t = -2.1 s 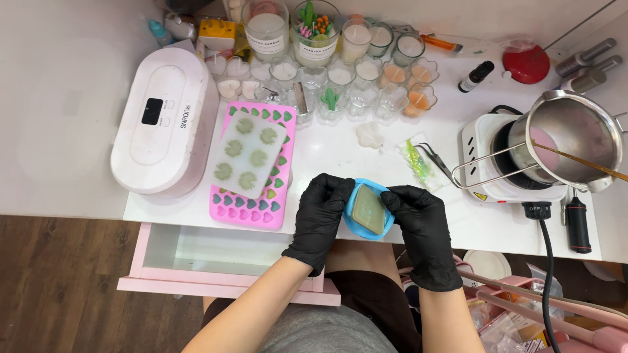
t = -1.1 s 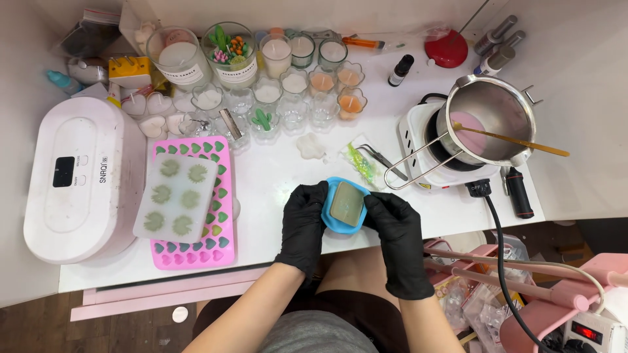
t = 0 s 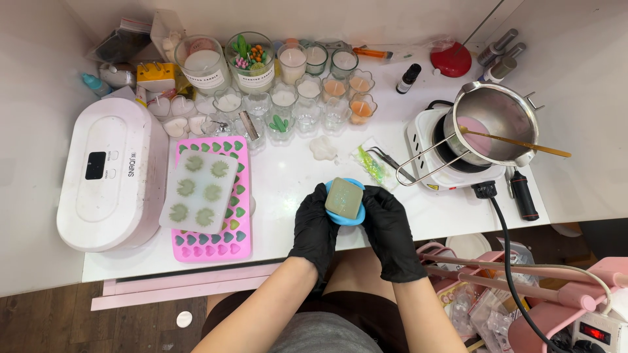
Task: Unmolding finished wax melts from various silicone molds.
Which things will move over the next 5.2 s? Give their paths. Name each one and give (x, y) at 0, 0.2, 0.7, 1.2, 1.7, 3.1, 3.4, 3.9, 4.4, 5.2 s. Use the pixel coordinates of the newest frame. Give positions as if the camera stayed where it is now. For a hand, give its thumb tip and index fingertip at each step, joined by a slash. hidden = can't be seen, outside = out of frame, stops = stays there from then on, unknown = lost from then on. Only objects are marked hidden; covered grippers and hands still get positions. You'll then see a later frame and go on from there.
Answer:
blue square silicone mold: (344, 204) (344, 204) (343, 209) (338, 208) (336, 202) (322, 251) (316, 249) (329, 237) (348, 237) (25, 161)
olive green square wax melt: (344, 198) (342, 197) (341, 201) (342, 202) (344, 204) (333, 176) (283, 170) (280, 165) stops
left hand: (319, 190)/(332, 187) (318, 187)/(330, 186) (319, 190)/(325, 185) (322, 182)/(325, 185) (324, 183)/(325, 183) (295, 240)/(302, 237) (289, 243)/(297, 239) (313, 219)/(321, 219) (337, 222)/(325, 217) (164, 177)/(84, 157)
right hand: (369, 199)/(361, 191) (365, 197)/(362, 184) (365, 203)/(361, 194) (372, 209)/(362, 201) (362, 206)/(352, 201) (357, 176)/(347, 173) (291, 159)/(298, 167) (341, 214)/(332, 208) (353, 225)/(354, 218) (302, 267)/(298, 259)

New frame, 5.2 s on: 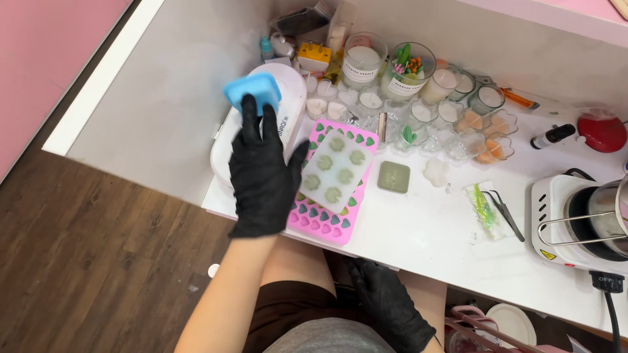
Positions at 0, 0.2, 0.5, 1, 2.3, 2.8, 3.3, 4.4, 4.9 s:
blue square silicone mold: (252, 93) (248, 78) (268, 88) (273, 72) (267, 86) (254, 87) stops
translucent six-cavity silicone mold: (336, 170) (336, 170) (336, 170) (336, 170) (336, 170) (344, 175) (406, 188) (430, 240) (442, 234)
small green succulent wax melt: (357, 157) (357, 157) (357, 157) (357, 157) (357, 157) (360, 164) (409, 195) hidden (436, 148)
small green succulent wax melt: (337, 144) (337, 144) (337, 144) (337, 144) (337, 144) (340, 145) hidden (439, 217) (440, 211)
small green succulent wax melt: (324, 163) (324, 163) (324, 163) (324, 163) (324, 163) hidden hidden (423, 230) (425, 224)
small green succulent wax melt: (345, 176) (345, 176) (345, 176) (345, 176) (345, 176) (346, 183) hidden (438, 249) (438, 243)
small green succulent wax melt: (311, 181) (311, 181) (311, 181) (311, 181) (311, 181) hidden hidden (407, 243) (408, 235)
small green succulent wax melt: (333, 194) (333, 194) (333, 194) (333, 194) (333, 194) (333, 202) hidden (421, 260) (424, 253)
left hand: (303, 147)/(264, 105) (281, 121)/(236, 71) (282, 107)/(253, 67) (287, 86)/(262, 53) (254, 64)/(253, 59) (341, 153)/(327, 133) (414, 214)/(411, 171) (438, 140)/(438, 136) (430, 231)/(436, 201)
right hand: (356, 279)/(354, 270) (352, 275)/(351, 267) (351, 280)/(346, 265) (367, 260)/(354, 252) (404, 174)/(384, 174) (372, 164)/(364, 161) (427, 201)/(416, 196) (474, 241)/(464, 235) (452, 234)/(450, 219)

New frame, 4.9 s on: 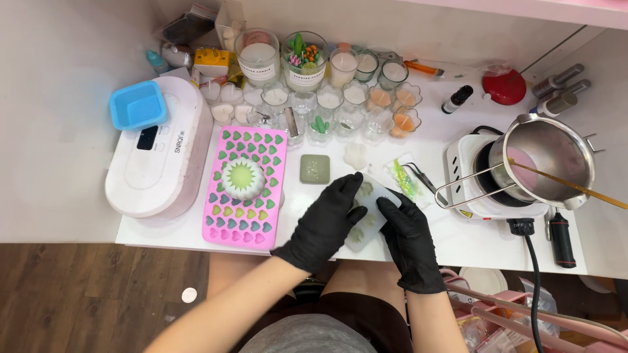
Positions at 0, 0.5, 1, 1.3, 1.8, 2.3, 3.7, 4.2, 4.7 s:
translucent six-cavity silicone mold: (369, 212) (371, 211) (365, 199) (361, 197) (375, 193) (373, 193) (379, 180) stops
small green succulent wax melt: (366, 188) (365, 187) (360, 161) (357, 146) (352, 120) (352, 120) hidden hidden hidden
small green succulent wax melt: (359, 203) (358, 197) (358, 191) (354, 190) (367, 184) (362, 175) hidden hidden hidden
small green succulent wax melt: (376, 218) (373, 214) (370, 209) (366, 207) (375, 205) (374, 203) hidden hidden hidden
small green succulent wax melt: (345, 218) (344, 211) (342, 204) (337, 202) hidden hidden hidden (366, 179) hidden
small green succulent wax melt: (356, 234) (358, 236) (354, 220) (350, 218) (353, 214) (356, 210) hidden hidden (358, 181)
left hand: (363, 210)/(360, 179) (374, 208)/(361, 176) (361, 157)/(361, 151) (348, 109)/(349, 101) (369, 201)/(366, 171) (363, 180)/(362, 165) (377, 196)/(375, 176) (366, 187)/(369, 171) (381, 130)/(388, 121)
right hand: (387, 207)/(384, 191) (387, 204)/(383, 187) (389, 194)/(388, 181) (386, 194)/(384, 184) (398, 194)/(392, 184) (401, 195)/(390, 183) (399, 195)/(395, 182) (402, 194)/(398, 178) (398, 198)/(398, 178)

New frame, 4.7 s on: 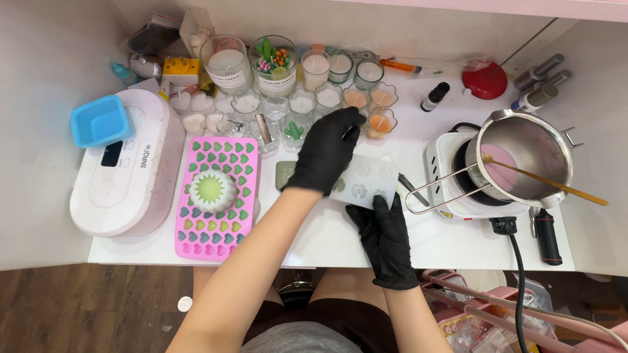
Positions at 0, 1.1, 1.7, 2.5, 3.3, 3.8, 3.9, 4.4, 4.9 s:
translucent six-cavity silicone mold: (364, 182) (369, 199) (376, 186) (382, 188) (115, 189) (106, 192) (88, 197) stops
white ribbed round silicone mold: (212, 190) (212, 190) (212, 190) (212, 190) (212, 190) (209, 184) (208, 184) (283, 179) (307, 174)
green ribbed cactus wax melt: (210, 189) (210, 189) (210, 189) (210, 189) (210, 189) (206, 182) (206, 184) (285, 183) (306, 185)
small green succulent wax melt: (339, 185) (344, 194) (355, 178) hidden hidden hidden hidden hidden hidden
left hand: (356, 132)/(362, 121) (346, 164)/(348, 163) (364, 183)/(359, 158) (356, 115)/(354, 98) (81, 180)/(61, 157) (85, 177)/(54, 161) (102, 175)/(65, 158) (279, 183)/(267, 168) (289, 172)/(288, 162)
right hand: (379, 201)/(379, 180) (375, 224)/(380, 208) (381, 214)/(382, 202) (383, 213)/(386, 197) (286, 210)/(281, 185) (222, 210)/(224, 151) (223, 208)/(224, 155) (285, 192)/(304, 157) (329, 184)/(334, 160)

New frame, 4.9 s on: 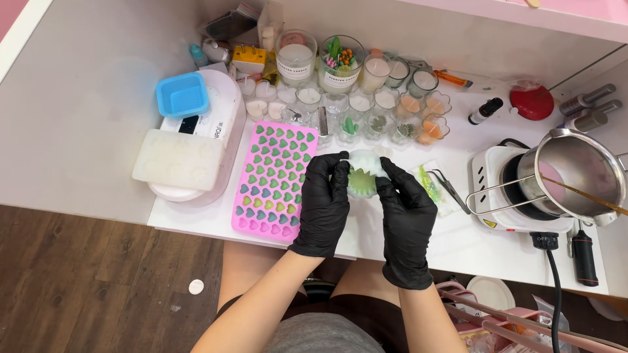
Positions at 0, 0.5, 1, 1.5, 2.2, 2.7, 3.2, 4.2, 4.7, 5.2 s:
white ribbed round silicone mold: (364, 173) (362, 177) (369, 179) (380, 173) (370, 155) (302, 139) (286, 215) (291, 225) (285, 226) (292, 215)
green ribbed cactus wax melt: (362, 182) (362, 186) (375, 191) (382, 199) (373, 195) (374, 193) (341, 112) (290, 56) (294, 52) (282, 45)
left hand: (344, 168)/(344, 159) (333, 166)/(338, 165) (341, 162)/(349, 165) (365, 165)/(367, 160) (347, 148)/(348, 147) (270, 152)/(272, 136) (248, 216)/(261, 206) (265, 239)/(266, 218) (270, 251)/(263, 220) (282, 217)/(278, 189)
right hand: (379, 185)/(386, 164) (396, 177)/(390, 168) (393, 178)/(385, 167) (367, 197)/(369, 184) (383, 194)/(376, 170) (381, 207)/(369, 163) (332, 134)/(337, 88) (287, 54)/(290, 40) (296, 40)/(301, 37) (312, 188)/(302, 185)

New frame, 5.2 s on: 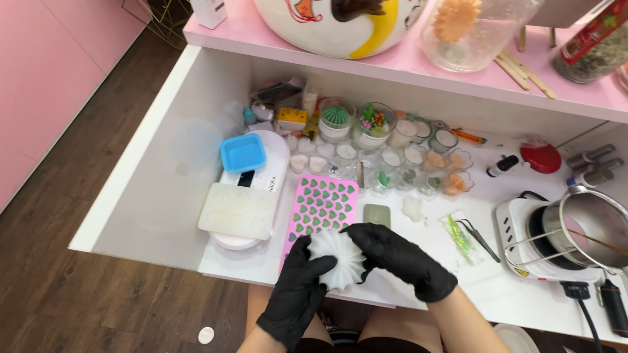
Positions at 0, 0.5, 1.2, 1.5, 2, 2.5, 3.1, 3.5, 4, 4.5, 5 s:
white ribbed round silicone mold: (336, 259) (388, 247) (361, 242) (245, 201) (230, 199) stops
pink heart silicone mold: (321, 224) (321, 224) (321, 224) (321, 224) (321, 224) (325, 229) (431, 265) (423, 254) (421, 268) stops
left hand: (329, 261)/(318, 234) (379, 254)/(378, 234) (357, 237)/(352, 219) (238, 192)/(226, 179) (259, 228)/(249, 227) (296, 251)/(287, 260) (397, 272)/(394, 268) (387, 230)/(376, 227) (341, 253)/(334, 228) (328, 260)/(333, 222) (354, 167)/(356, 148)
right hand: (357, 234)/(342, 231) (389, 249)/(391, 234) (371, 254)/(376, 225) (387, 240)/(385, 232) (369, 238)/(363, 231) (349, 261)/(351, 257) (431, 312)/(443, 283) (409, 302)/(417, 287) (411, 276)/(406, 260) (371, 278)/(375, 268) (379, 270)/(375, 259)

